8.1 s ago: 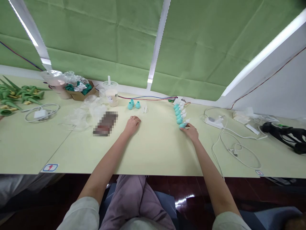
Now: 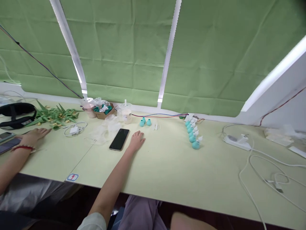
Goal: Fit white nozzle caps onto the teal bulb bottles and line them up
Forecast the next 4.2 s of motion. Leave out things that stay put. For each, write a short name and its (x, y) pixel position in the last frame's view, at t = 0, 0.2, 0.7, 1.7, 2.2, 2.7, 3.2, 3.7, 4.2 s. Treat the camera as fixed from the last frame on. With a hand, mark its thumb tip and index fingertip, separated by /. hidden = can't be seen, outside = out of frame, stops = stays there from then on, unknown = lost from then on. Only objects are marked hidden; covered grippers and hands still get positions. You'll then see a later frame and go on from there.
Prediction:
small white plastic insert: hidden hidden hidden (161, 126) (161, 127) (149, 134) hidden hidden hidden
left hand: (144, 139)/(144, 134) (144, 138)/(143, 134) (143, 138)/(144, 135) (144, 132)/(143, 132) (145, 132)/(145, 132) unknown

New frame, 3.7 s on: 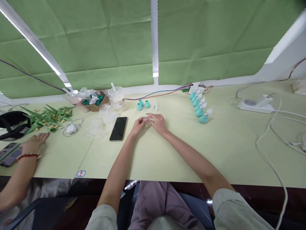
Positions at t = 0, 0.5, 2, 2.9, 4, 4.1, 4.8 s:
right hand: (148, 119)/(146, 114) (150, 116)/(148, 111) (147, 120)/(147, 116) (165, 109)/(165, 104) (155, 112)/(153, 112) (159, 109)/(157, 108) (153, 111)/(153, 111)

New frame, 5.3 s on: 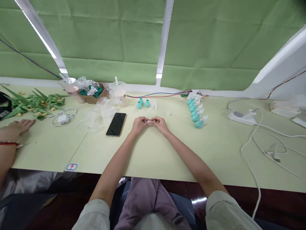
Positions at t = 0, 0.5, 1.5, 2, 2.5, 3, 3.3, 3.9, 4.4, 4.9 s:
white nozzle base cap: (148, 121) (149, 122) (152, 123) (153, 124) (151, 121) (151, 120) (152, 120) (154, 122) (154, 123) (152, 122)

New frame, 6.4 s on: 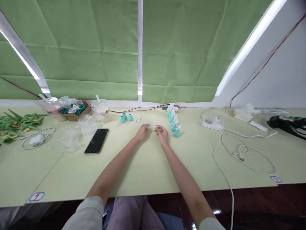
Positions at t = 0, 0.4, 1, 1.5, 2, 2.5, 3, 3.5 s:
teal bulb bottle: (122, 119) (122, 119) (122, 119) (122, 119) (122, 119) (122, 120) (136, 135) (138, 139)
white nozzle base cap: (156, 128) (146, 135) (146, 138) (144, 135) (144, 135) (144, 134) (147, 133) (144, 137)
small white plastic insert: (148, 127) (143, 137) (144, 139) hidden hidden hidden hidden hidden
white tapered nozzle tip: (158, 128) (148, 134) (148, 138) (147, 134) (147, 135) (146, 134) (150, 132) (147, 135)
left hand: (148, 128)/(151, 126) (143, 137)/(145, 137) (144, 139)/(145, 139) (143, 137)/(144, 136) (142, 137)/(143, 129) (124, 120)/(122, 119) (139, 137)/(139, 134) (141, 140)/(141, 139)
right hand: (156, 128)/(156, 126) (147, 135)/(146, 133) (146, 138)/(147, 137) (145, 135)/(145, 132) (145, 134)/(145, 133) (146, 132)/(144, 132) (147, 134)/(147, 131) (144, 137)/(145, 135)

